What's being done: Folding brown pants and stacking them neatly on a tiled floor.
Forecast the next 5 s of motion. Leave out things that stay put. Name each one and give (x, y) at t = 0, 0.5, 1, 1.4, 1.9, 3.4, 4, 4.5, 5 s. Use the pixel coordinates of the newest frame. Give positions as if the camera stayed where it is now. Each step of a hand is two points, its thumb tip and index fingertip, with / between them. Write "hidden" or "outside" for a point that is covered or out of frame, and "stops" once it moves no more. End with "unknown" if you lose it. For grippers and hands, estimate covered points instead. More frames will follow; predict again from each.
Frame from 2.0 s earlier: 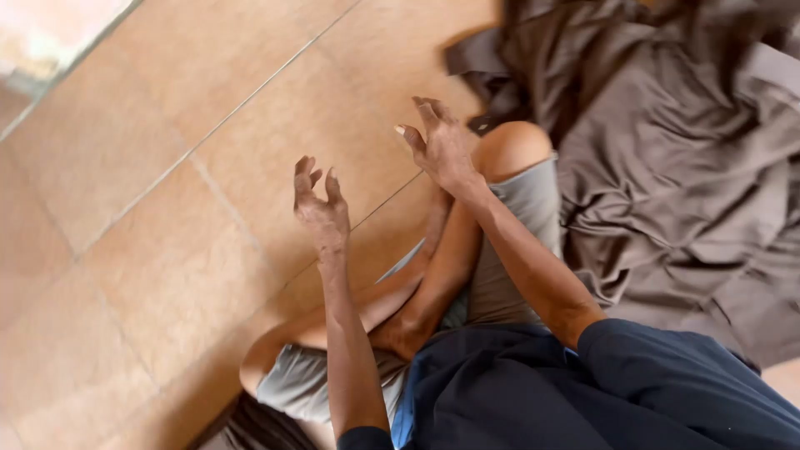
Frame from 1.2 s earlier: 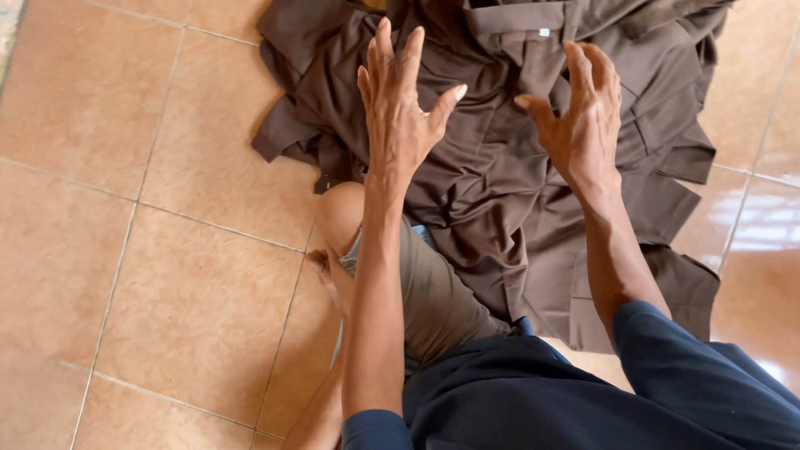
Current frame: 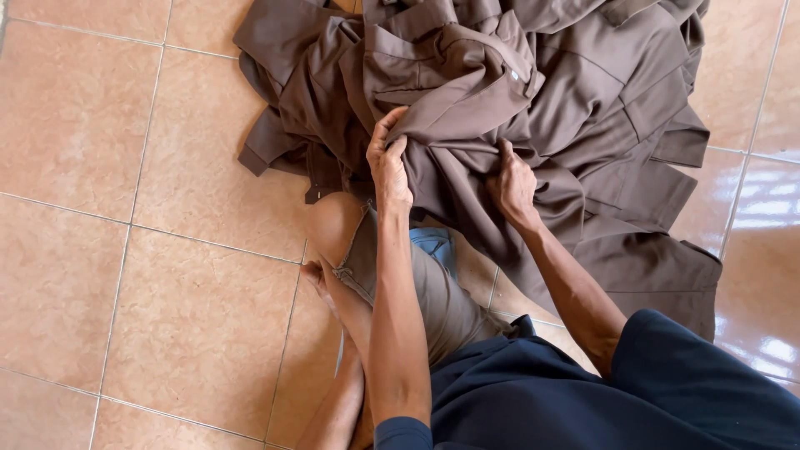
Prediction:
brown pants: (460, 110) (436, 122) (291, 167) (126, 309) outside (220, 396) (221, 363) (224, 372) (226, 373)
left hand: (405, 135)/(405, 108) (358, 157)/(360, 152) (278, 237)/(277, 227) (224, 375)/(221, 364) outside (319, 371)/(303, 370) (261, 409)/(217, 426) (218, 412)/(189, 424) (245, 412)/(215, 436)
right hand: (497, 173)/(500, 141) (480, 166)/(486, 153) (286, 188)/(276, 174) (38, 388)/outside outside (235, 402)/(211, 379) (247, 358)/(246, 330) (247, 327)/(248, 314) (236, 325)/(233, 303)

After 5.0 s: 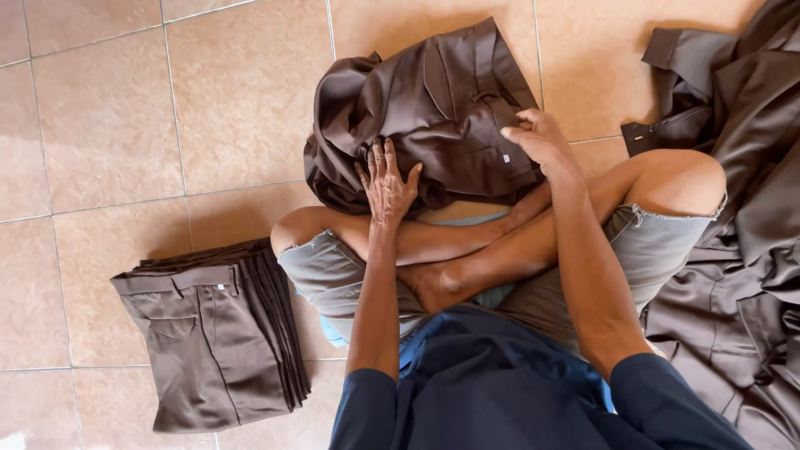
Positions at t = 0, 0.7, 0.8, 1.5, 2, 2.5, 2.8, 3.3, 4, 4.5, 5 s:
brown pants: (422, 119) (426, 124) (425, 124) (404, 145) (415, 145) (424, 142) (424, 143) (424, 144) (422, 151) (416, 150) (397, 148)
left hand: (422, 166)/(389, 143) (456, 191)/(423, 150) (447, 190)/(425, 151) (501, 236)/(465, 166) (437, 192)/(441, 182) (348, 178)/(359, 176) (341, 170)/(353, 166) (508, 152)/(511, 139) (457, 124)/(458, 110) (457, 135)/(461, 117) (448, 166)/(464, 151)
right hand: (505, 125)/(519, 110) (507, 149)/(512, 100) (503, 193)/(512, 120) (497, 220)/(493, 194) (493, 182)/(473, 158) (500, 191)/(499, 155) (528, 186)/(529, 175) (514, 187)/(506, 187) (526, 202)/(526, 203) (500, 200)/(501, 177) (492, 183)/(493, 170)

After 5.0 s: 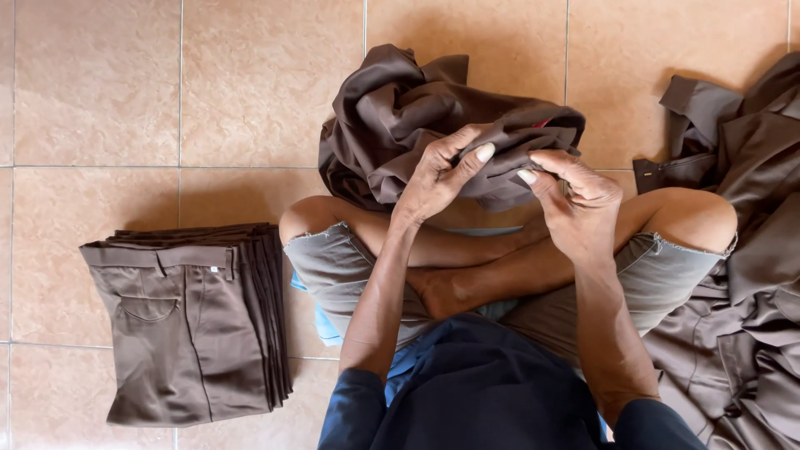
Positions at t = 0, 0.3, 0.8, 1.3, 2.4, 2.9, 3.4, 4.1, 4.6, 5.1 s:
brown pants: (438, 125) (436, 128) (420, 129) (431, 72) (482, 124) (472, 114) (462, 116) (477, 131) (466, 124) (482, 118)
left hand: (488, 149)/(505, 137) (511, 180)/(516, 145) (552, 146)/(539, 129) (326, 55)/(328, 43) (306, 140)/(302, 140) (300, 142)/(302, 139) (291, 139)/(296, 135) (281, 135)/(294, 133) (283, 146)/(296, 145) (288, 146)/(302, 145)
right hand: (525, 174)/(529, 161) (521, 164)/(525, 151) (368, 202)/(361, 171) (501, 155)/(511, 159) (544, 133)/(540, 143) (609, 83)/(610, 77) (509, 158)/(517, 137) (496, 208)/(508, 190) (546, 156)/(554, 136) (546, 135)/(553, 130)

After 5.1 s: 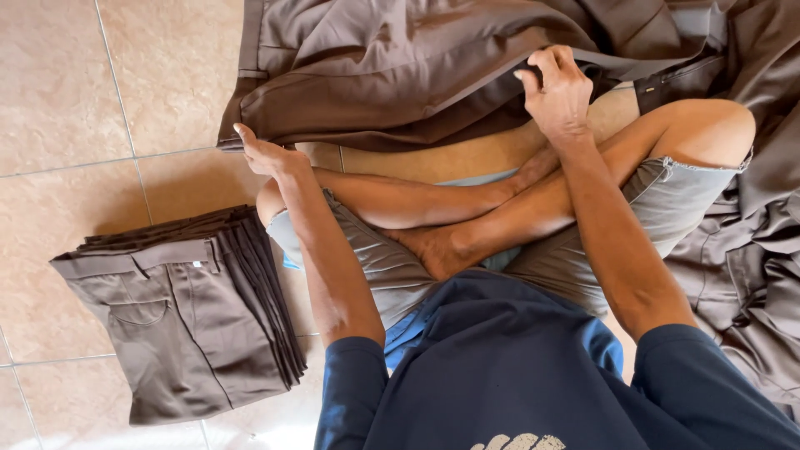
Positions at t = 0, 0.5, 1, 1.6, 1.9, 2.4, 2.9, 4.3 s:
brown pants: (450, 63) (452, 67) (450, 70) (444, 54) (447, 62) (465, 56) (465, 23) (401, 25)
left hand: (235, 131)/(252, 127) (235, 132)/(252, 127) (235, 135)/(250, 131) (237, 134)/(251, 127) (237, 131)/(253, 125) (275, 111)/(235, 133) (476, 68)/(485, 45) (208, 143)/(212, 137)
right hand: (525, 71)/(532, 64) (529, 82)/(524, 61) (543, 105)/(529, 89) (581, 54)/(600, 42) (575, 80)/(573, 83) (573, 73)/(562, 77) (532, 48)/(528, 43) (544, 79)/(530, 58)

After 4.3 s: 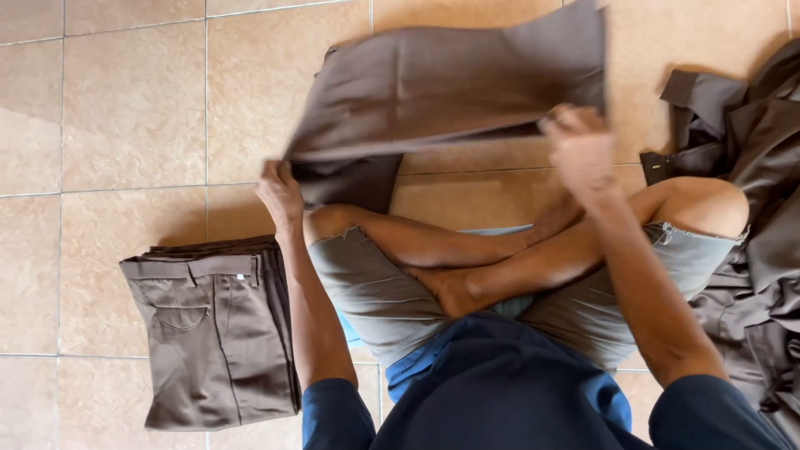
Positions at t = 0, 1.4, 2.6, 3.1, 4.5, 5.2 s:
brown pants: (444, 94) (401, 123) (421, 126) (415, 121) (426, 132) (457, 126)
left hand: (280, 167)/(284, 163) (409, 185)/(407, 165) (433, 162)/(416, 128) (431, 157)/(415, 123) (420, 150)/(406, 123) (482, 153)/(462, 123)
right hand: (561, 145)/(549, 127) (518, 139)/(525, 136) (492, 154)/(497, 118) (556, 125)/(570, 111) (577, 130)/(581, 134) (658, 69)/(661, 59)

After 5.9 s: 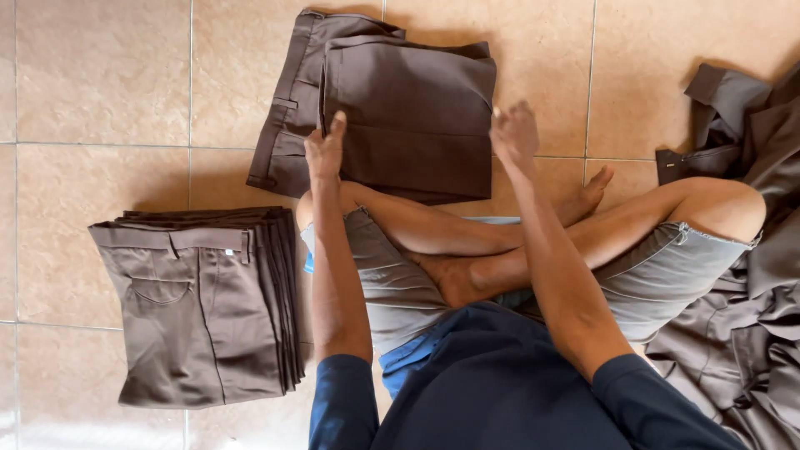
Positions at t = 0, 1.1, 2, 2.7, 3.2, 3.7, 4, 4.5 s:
brown pants: (381, 115) (450, 121) (437, 112) (433, 107) (433, 103) stops
left hand: (344, 128)/(332, 127) (523, 151)/(520, 117) (436, 182)/(435, 165) (406, 153)/(384, 123) (431, 172)/(436, 170) (430, 177)/(433, 179) stops
right hand: (489, 120)/(502, 112) (644, 110)/(659, 100) (617, 104)/(631, 108) (616, 122)/(631, 111) (461, 63)/(470, 28) (455, 63)/(461, 41) (444, 41)/(451, 41) (447, 62)/(446, 56)

